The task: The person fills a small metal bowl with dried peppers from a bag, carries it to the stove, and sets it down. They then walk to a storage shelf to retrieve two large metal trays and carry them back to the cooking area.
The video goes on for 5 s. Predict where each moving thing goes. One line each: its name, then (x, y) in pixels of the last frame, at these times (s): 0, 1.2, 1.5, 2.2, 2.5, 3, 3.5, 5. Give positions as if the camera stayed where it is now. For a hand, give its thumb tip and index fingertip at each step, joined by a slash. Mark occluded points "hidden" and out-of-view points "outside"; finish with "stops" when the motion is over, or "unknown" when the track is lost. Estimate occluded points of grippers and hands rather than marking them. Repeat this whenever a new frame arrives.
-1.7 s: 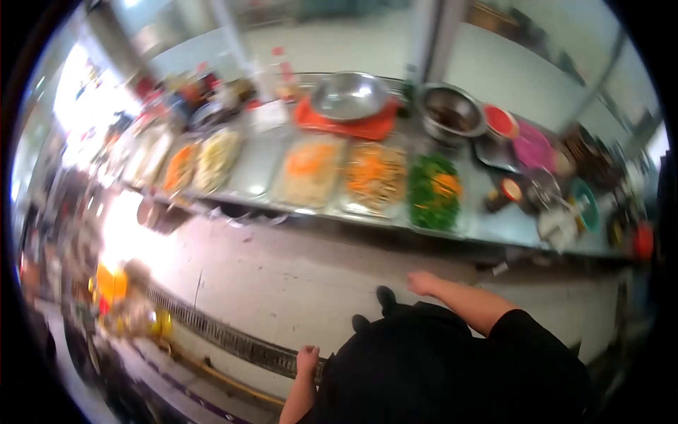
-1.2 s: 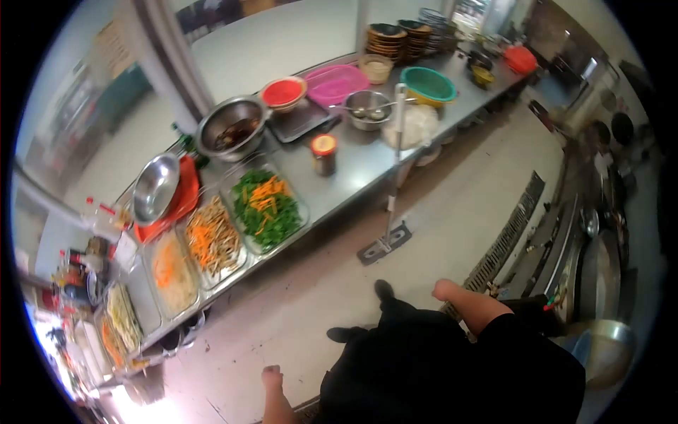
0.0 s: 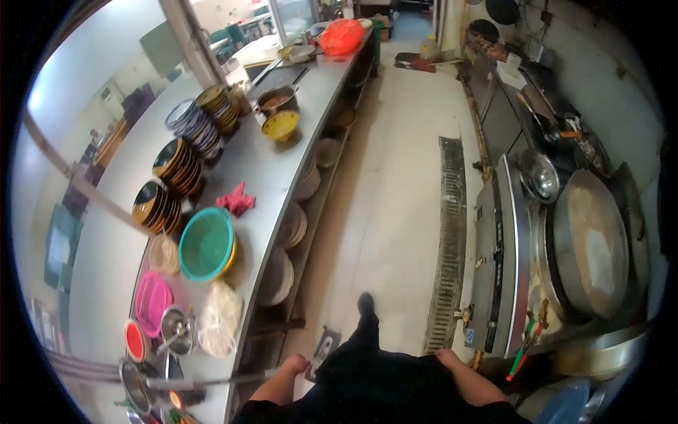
left hand: (309, 364)/(304, 360) (376, 149)/(375, 149) (421, 110)/(421, 112) (409, 113)/(409, 114) (416, 115)/(416, 115) (427, 110)/(427, 110) (393, 100)/(393, 102) (405, 59)/(404, 59)
right hand: (433, 357)/(436, 359) (471, 152)/(471, 156) (454, 189)/(452, 192) (444, 149)/(445, 155) (442, 147)/(438, 153) (448, 124)/(446, 131) (474, 101)/(470, 108) (455, 40)/(454, 42)

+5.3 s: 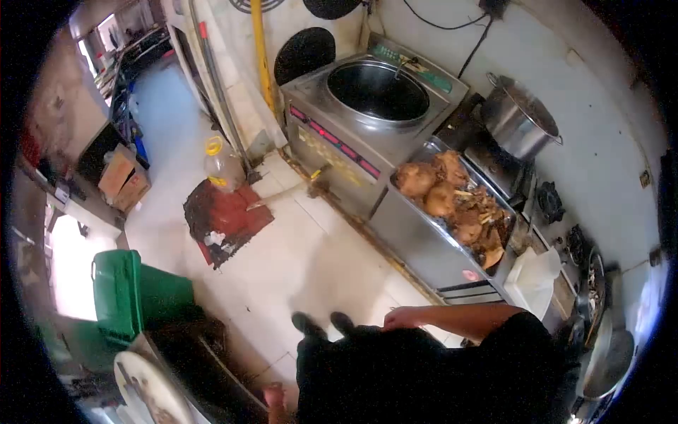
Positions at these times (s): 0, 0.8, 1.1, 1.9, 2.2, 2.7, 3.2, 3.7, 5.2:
left hand: (280, 386)/(277, 382) (229, 275)/(227, 273) (271, 277)/(269, 277) (326, 405)/(328, 406) outside outside outside outside unknown
right hand: (385, 331)/(386, 329) (367, 302)/(368, 305) (384, 270)/(385, 273) (323, 282)/(325, 278) (305, 365)/(305, 358) outside outside outside outside

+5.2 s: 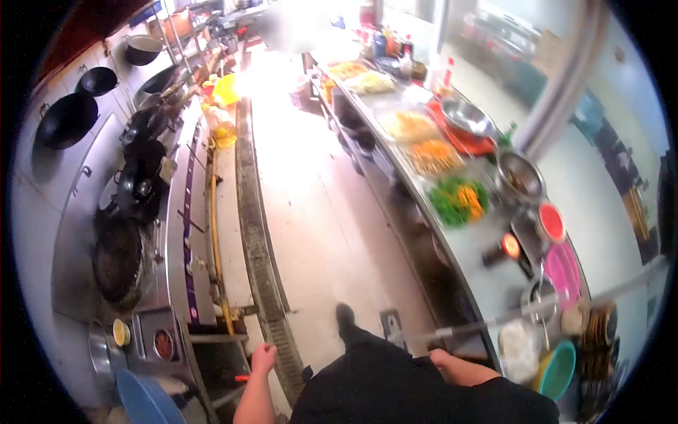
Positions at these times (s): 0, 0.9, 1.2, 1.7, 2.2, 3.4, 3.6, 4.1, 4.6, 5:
left hand: (275, 351)/(270, 351) (232, 123)/(230, 126) (232, 121)/(230, 126) (229, 82)/(227, 85) (234, 66)/(232, 69) (232, 47)/(230, 50) (231, 45)/(230, 46) (235, 31)/(234, 32) (224, 32)/(224, 33) (212, 35)/(212, 35)
right hand: (424, 362)/(429, 361) (335, 175)/(338, 178) (308, 105)/(311, 107) (291, 78)/(293, 79) (276, 50)/(276, 50) (262, 27)/(262, 28) (264, 33)/(265, 33) (261, 31)/(263, 32) (251, 28)/(251, 27) (247, 27)/(247, 27)

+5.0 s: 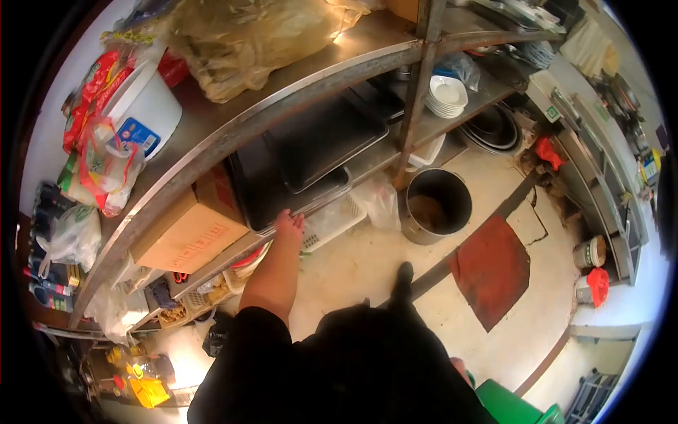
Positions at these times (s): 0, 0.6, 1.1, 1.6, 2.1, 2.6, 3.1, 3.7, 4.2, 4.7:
large solid steel tray: (284, 188) (286, 188) (282, 198) (283, 180) (281, 172) (281, 163) (278, 184) (298, 192) (290, 181) (281, 170)
dark shallow baking tray: (323, 138) (323, 138) (323, 138) (323, 138) (323, 138) (323, 138) (325, 141) (305, 143) (329, 119) (337, 98)
left hand: (288, 214)/(290, 213) (275, 202)/(278, 201) (276, 209)/(279, 207) (264, 194)/(267, 192) (262, 184)/(266, 185) (262, 174)/(267, 179) (273, 199)/(275, 202) (284, 206)/(289, 208) (283, 203)/(286, 204) (268, 188)/(269, 189)
right hand: (446, 367)/(446, 367) (496, 234)/(494, 235) (470, 268)/(472, 267) (454, 255)/(454, 259) (446, 240)/(445, 243) (354, 146)/(348, 159) (363, 117)/(361, 119) (356, 127)/(355, 130) (382, 117)/(378, 120) (384, 139)/(379, 138)

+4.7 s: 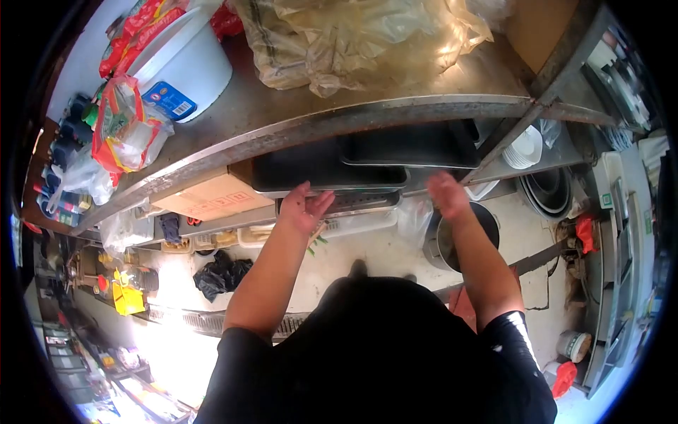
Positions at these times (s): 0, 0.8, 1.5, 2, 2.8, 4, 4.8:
perforated steel tray: (355, 197) (351, 194) (352, 190) (366, 217) (437, 337) (415, 401) (337, 355)
large solid steel tray: (326, 170) (318, 163) (319, 162) (321, 176) (339, 333) (307, 360) (329, 395)
left hand: (306, 186)/(307, 186) (294, 176)/(299, 175) (287, 168)/(293, 173) (280, 205)/(278, 211) (293, 388)/(297, 381) (333, 400)/(335, 395) (330, 395)/(332, 387)
right hand: (445, 178)/(441, 173) (397, 184)/(397, 186) (395, 173)/(396, 159) (426, 198)/(421, 180) (477, 332)/(470, 324) outside/(506, 413) (421, 371)/(422, 361)

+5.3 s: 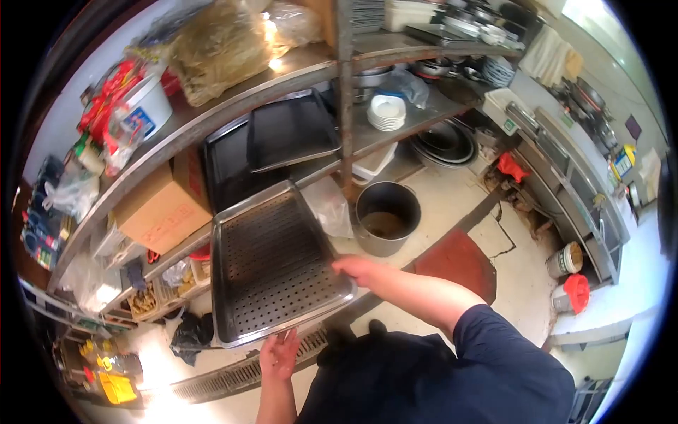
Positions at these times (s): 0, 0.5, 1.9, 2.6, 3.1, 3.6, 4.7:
perforated steel tray: (275, 265) (281, 286) outside outside hidden hidden hidden
large solid steel tray: (278, 335) (274, 197) hidden hidden hidden hidden hidden
left hand: (273, 335)/(277, 330) (264, 365)/(262, 351) outside unknown
right hand: (334, 269)/(334, 269) (331, 309)/(324, 304) (224, 421)/(225, 420) outside (121, 423)/outside unknown

